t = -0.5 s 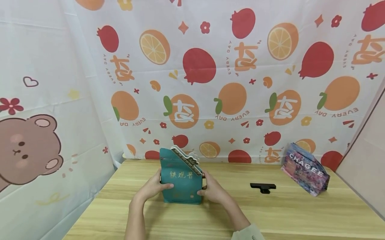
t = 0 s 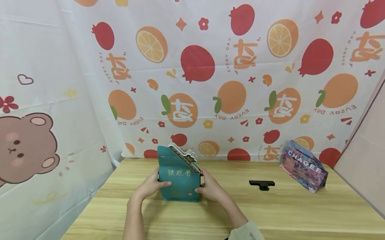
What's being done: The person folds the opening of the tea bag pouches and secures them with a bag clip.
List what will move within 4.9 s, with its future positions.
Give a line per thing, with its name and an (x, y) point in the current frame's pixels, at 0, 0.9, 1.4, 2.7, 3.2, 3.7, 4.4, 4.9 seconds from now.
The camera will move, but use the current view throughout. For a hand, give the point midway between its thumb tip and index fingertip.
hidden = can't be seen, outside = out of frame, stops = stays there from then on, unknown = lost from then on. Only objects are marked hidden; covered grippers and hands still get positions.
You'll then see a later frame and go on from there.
teal tea pouch: (179, 177) (172, 177) stops
white and brown lettered bag clip: (185, 158) (178, 157) stops
right hand: (186, 180) (179, 179) (177, 178) (204, 179) (229, 177) (254, 174) (318, 168) (316, 170)

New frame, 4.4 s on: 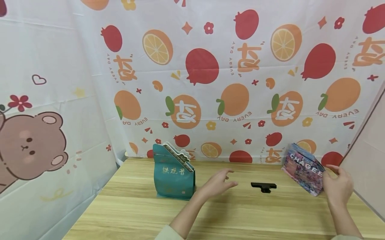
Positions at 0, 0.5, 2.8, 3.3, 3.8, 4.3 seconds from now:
colorful CHAGEE pouch: (305, 169) (306, 170) (307, 181) (308, 183) (309, 182) (301, 182)
left hand: (227, 177) (234, 177) (277, 186) (281, 188) (281, 188) (272, 183)

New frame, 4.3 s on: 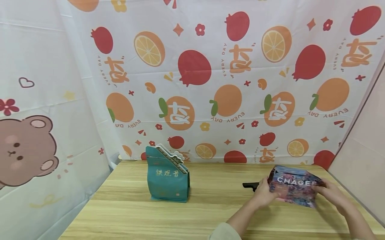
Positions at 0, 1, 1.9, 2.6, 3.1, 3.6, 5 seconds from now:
colorful CHAGEE pouch: (295, 186) (285, 185) (277, 185) (266, 182) (260, 182) (258, 183) (246, 184)
black bag clip: (253, 185) (244, 187) (236, 189) (228, 194) (235, 194) (235, 196) (222, 197)
left hand: (266, 186) (258, 174) (250, 175) (239, 174) (234, 172) (231, 174) (219, 174)
right hand: (305, 183) (295, 183) (286, 183) (275, 179) (269, 178) (267, 179) (254, 179)

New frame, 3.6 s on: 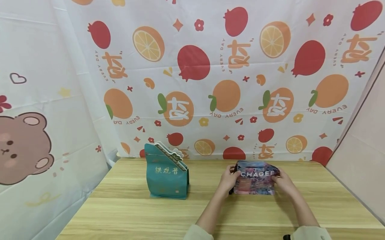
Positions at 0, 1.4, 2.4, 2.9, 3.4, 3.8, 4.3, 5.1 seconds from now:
colorful CHAGEE pouch: (255, 178) (243, 179) (238, 182) stops
black bag clip: (232, 191) (219, 191) (210, 191) (211, 190) (213, 192) (209, 189) stops
left hand: (229, 169) (217, 169) (210, 171) (212, 171) (214, 172) (217, 165) (232, 164) (240, 167)
right hand: (264, 175) (252, 175) (245, 179) (246, 179) (247, 177) (250, 171) stops

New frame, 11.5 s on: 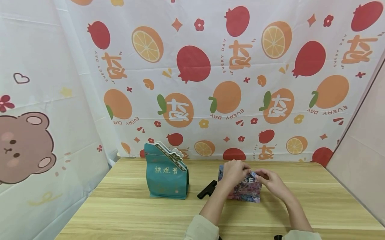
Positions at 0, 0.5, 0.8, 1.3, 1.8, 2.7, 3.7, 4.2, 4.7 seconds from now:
left hand: (242, 170) (242, 171) (242, 171) (243, 172) (242, 171) (242, 172) (243, 174) (238, 169) (229, 165)

